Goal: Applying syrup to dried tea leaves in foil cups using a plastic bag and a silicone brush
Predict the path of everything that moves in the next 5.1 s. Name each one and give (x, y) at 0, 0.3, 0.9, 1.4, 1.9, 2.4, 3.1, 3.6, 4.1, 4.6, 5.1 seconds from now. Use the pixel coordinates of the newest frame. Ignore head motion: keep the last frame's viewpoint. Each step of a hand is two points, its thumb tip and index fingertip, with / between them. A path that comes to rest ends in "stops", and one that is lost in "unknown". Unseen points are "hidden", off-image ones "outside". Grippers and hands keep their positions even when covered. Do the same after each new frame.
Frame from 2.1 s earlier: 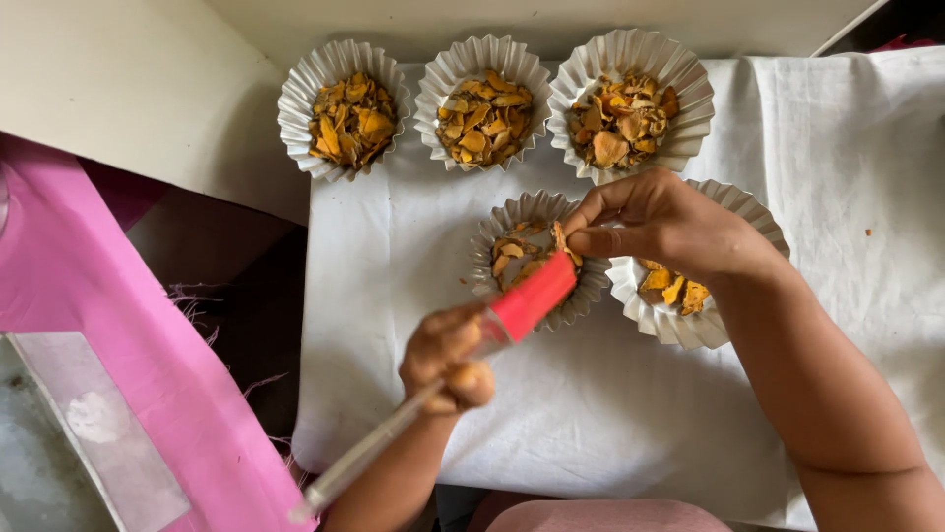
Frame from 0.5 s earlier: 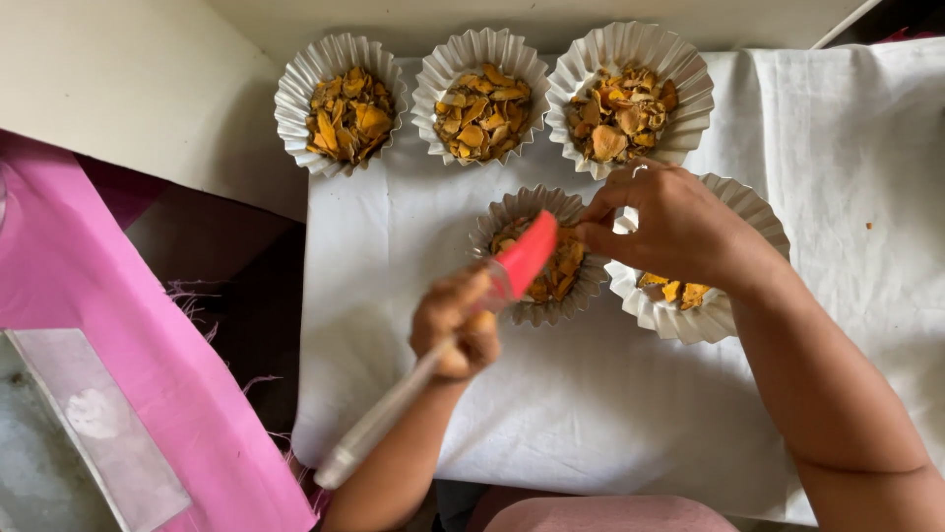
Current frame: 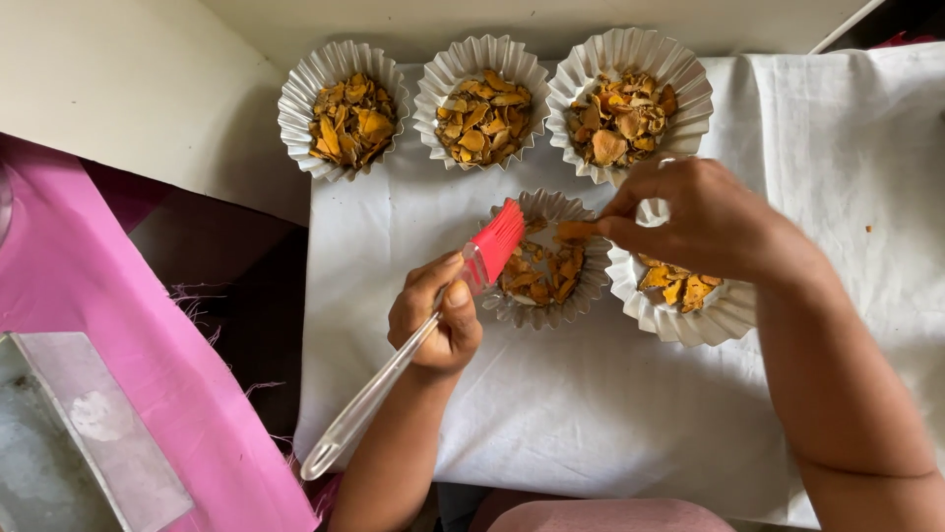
red silicone brush with clear handle: (422, 332) (425, 328) (421, 328) (447, 335) (419, 332) (417, 335) (442, 381) (422, 344) (421, 339) (420, 334) (418, 345)
pinch of dried orange pieces: (576, 229) (659, 243) hidden hidden hidden hidden hidden hidden hidden hidden hidden
pinch of dried orange pieces: hidden hidden hidden (578, 243) (668, 231) hidden hidden hidden hidden hidden hidden
left hand: (457, 290)/(455, 262) (460, 285)/(453, 258) (462, 284)/(465, 258) (488, 296)/(495, 274) (461, 282)/(461, 259) (458, 285)/(456, 262) (491, 342)/(493, 307) (460, 297)/(457, 269) (460, 295)/(465, 266) (462, 290)/(466, 264) (457, 312)/(457, 278)
right hand: (608, 229)/(618, 235) (646, 252)/(682, 242) (537, 270)/(555, 264) (590, 246)/(603, 243) (672, 237)/(691, 238) (553, 267)/(556, 265) (577, 255)/(576, 261) (681, 265)/(690, 255) (539, 292)/(546, 284) (540, 296)/(551, 278) (573, 256)/(568, 249)

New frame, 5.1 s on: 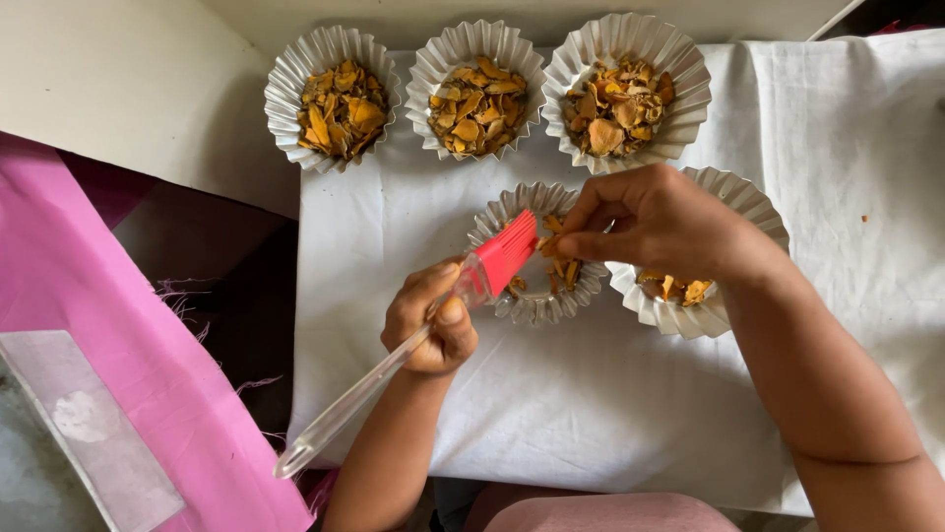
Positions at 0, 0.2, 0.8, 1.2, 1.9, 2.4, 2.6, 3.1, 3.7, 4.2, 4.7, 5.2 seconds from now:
red silicone brush with clear handle: (412, 341) (449, 355) (414, 334) (414, 335) (405, 333) (408, 333) (411, 334) (429, 332) (404, 307) (404, 314) (404, 322) (429, 348)
pinch of dried orange pieces: (551, 245) (564, 228) (656, 234) hidden hidden hidden hidden hidden hidden hidden hidden hidden
pinch of dried orange pieces: hidden hidden hidden hidden hidden hidden hidden (560, 241) (618, 240) hidden hidden hidden
left hand: (452, 308)/(452, 272) (498, 322)/(493, 278) (452, 295)/(445, 261) (449, 292)/(447, 260) (441, 290)/(445, 258) (449, 290)/(451, 259) (453, 292)/(454, 261) (481, 286)/(486, 263) (452, 260)/(454, 239) (452, 262)/(454, 244) (454, 268)/(464, 251) (474, 293)/(480, 269)
right hand: (569, 250)/(564, 243) (579, 238)/(574, 230) (665, 239)/(671, 235) (556, 255)/(557, 224) (558, 253)/(552, 244) (558, 266)/(562, 252) (551, 267)/(557, 256) (567, 248)/(558, 237) (631, 242)/(626, 237) (575, 264)/(574, 239) (547, 269)/(553, 259) (561, 252)/(558, 244)

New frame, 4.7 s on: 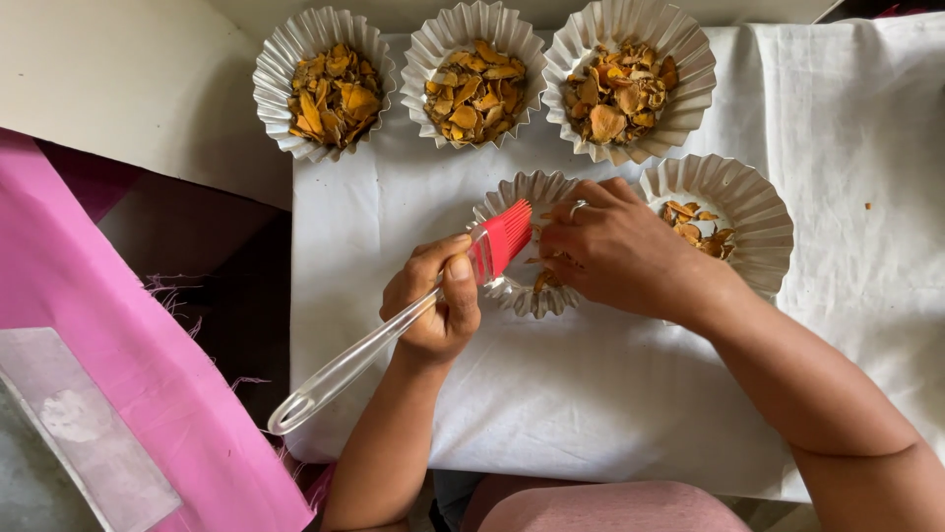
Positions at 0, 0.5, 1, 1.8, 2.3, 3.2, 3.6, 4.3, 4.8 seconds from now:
red silicone brush with clear handle: (405, 316) (430, 343) (434, 327) (427, 334) (427, 324) (430, 312) (506, 294) (479, 279) (378, 293)
left hand: (455, 260)/(465, 242) (477, 285)/(482, 261) (476, 267)/(477, 247) (477, 275)/(478, 254) (477, 269)/(480, 247) (483, 259)/(489, 247) (554, 271)/(553, 249) (527, 259)/(525, 240) (428, 241)/(436, 227)
right hand: (549, 260)/(554, 250) (565, 243)/(561, 234) (692, 237)/(700, 247) (570, 256)/(572, 234) (562, 237)/(568, 231) (596, 231)/(584, 213) (693, 206)/(701, 218) (615, 222)/(598, 201) (524, 254)/(521, 229)

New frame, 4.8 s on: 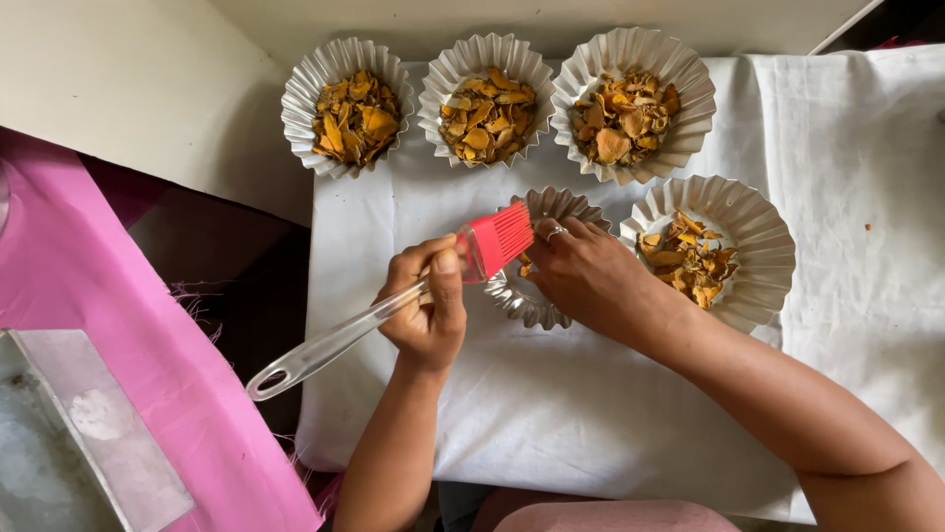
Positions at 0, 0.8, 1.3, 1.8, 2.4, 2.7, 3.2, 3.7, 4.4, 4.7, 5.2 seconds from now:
red silicone brush with clear handle: (394, 303) (397, 311) (420, 327) (415, 328) (419, 326) (416, 329) (422, 324) (455, 349) (429, 337) (419, 328) (416, 332)
pinch of dried orange pieces: hidden (544, 261) (573, 236) (681, 232) hidden hidden hidden hidden hidden hidden hidden
left hand: (442, 255)/(450, 242) (444, 267)/(448, 250) (469, 283)/(474, 268) (456, 286)/(456, 264) (462, 279)/(460, 262) (461, 275)/(465, 257) (467, 273)/(472, 256) (498, 313)/(501, 288) (468, 289)/(466, 267) (456, 280)/(456, 256) (460, 280)/(462, 259)
right hand: (532, 271)/(529, 247) (554, 265)/(546, 251) (579, 237)/(572, 225) (700, 244)/(684, 226) (630, 250)/(632, 232) (569, 283)/(569, 265) (577, 268)/(574, 265) (583, 273)/(581, 262) (724, 254)/(749, 271) (609, 269)/(605, 245) (573, 265)/(577, 269)

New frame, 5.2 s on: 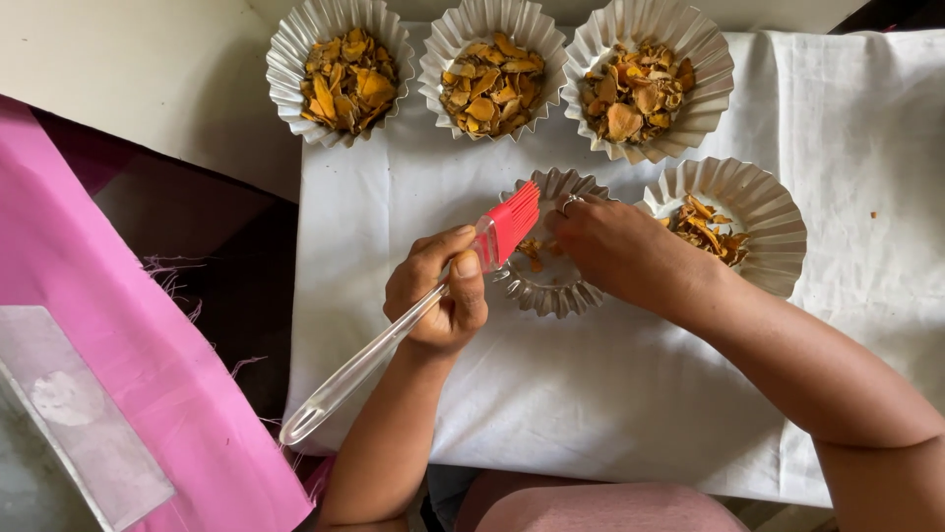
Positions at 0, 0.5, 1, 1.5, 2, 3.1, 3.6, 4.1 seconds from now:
red silicone brush with clear handle: (416, 312) (414, 309) (427, 305) (441, 285) (431, 285) (405, 294) stops
pinch of dried orange pieces: hidden (544, 244) (586, 212) (727, 225) hidden hidden hidden hidden
left hand: (465, 257)/(467, 235) (460, 258)/(465, 235) (479, 260)/(488, 243) (491, 242)/(493, 222) (482, 240)/(483, 222) (451, 239)/(453, 220) stops
right hand: (576, 245)/(579, 248) (567, 249)/(568, 246) (596, 230)/(590, 220) (740, 237)/(732, 225) (696, 235)/(749, 238) (545, 256)/(525, 251) (595, 239)/(588, 240) (564, 236)/(566, 233)

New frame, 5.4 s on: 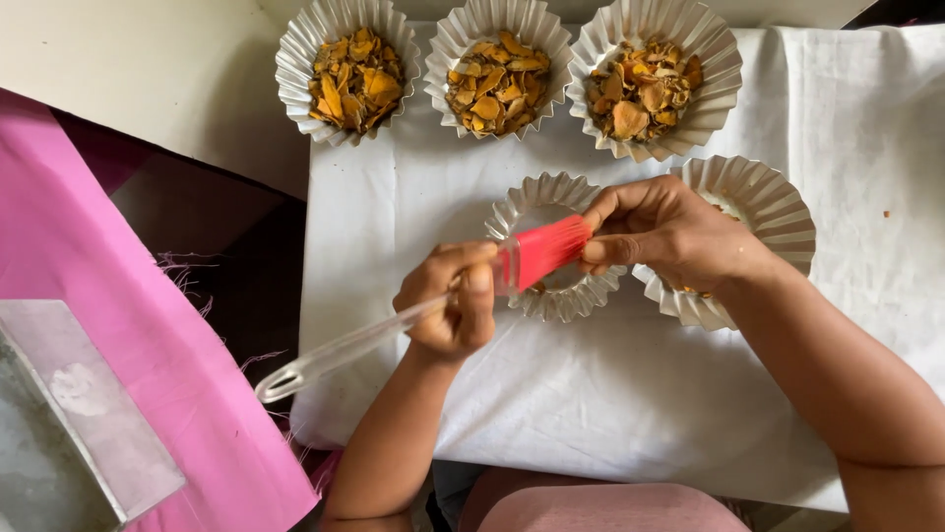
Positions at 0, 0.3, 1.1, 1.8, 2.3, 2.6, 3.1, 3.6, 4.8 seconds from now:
red silicone brush with clear handle: (424, 309) (388, 306) (391, 295) (400, 294) (417, 300) (422, 295) (417, 292) (409, 291) (399, 293)
left hand: (471, 271)/(479, 255) (428, 266)/(439, 245) (434, 245)/(443, 230) (449, 244)/(456, 228) (461, 263)/(471, 249) (469, 258)/(477, 242) (469, 248)/(470, 227) (460, 243)/(468, 227) (444, 248)/(446, 225)
right hand: (586, 255)/(578, 237) (609, 266)/(602, 243) (550, 284)/(549, 277) (546, 265)/(550, 268) (579, 241)/(572, 226) (591, 238)/(583, 221) (699, 230)/(734, 237) (576, 266)/(572, 275) (812, 191)/(823, 175)

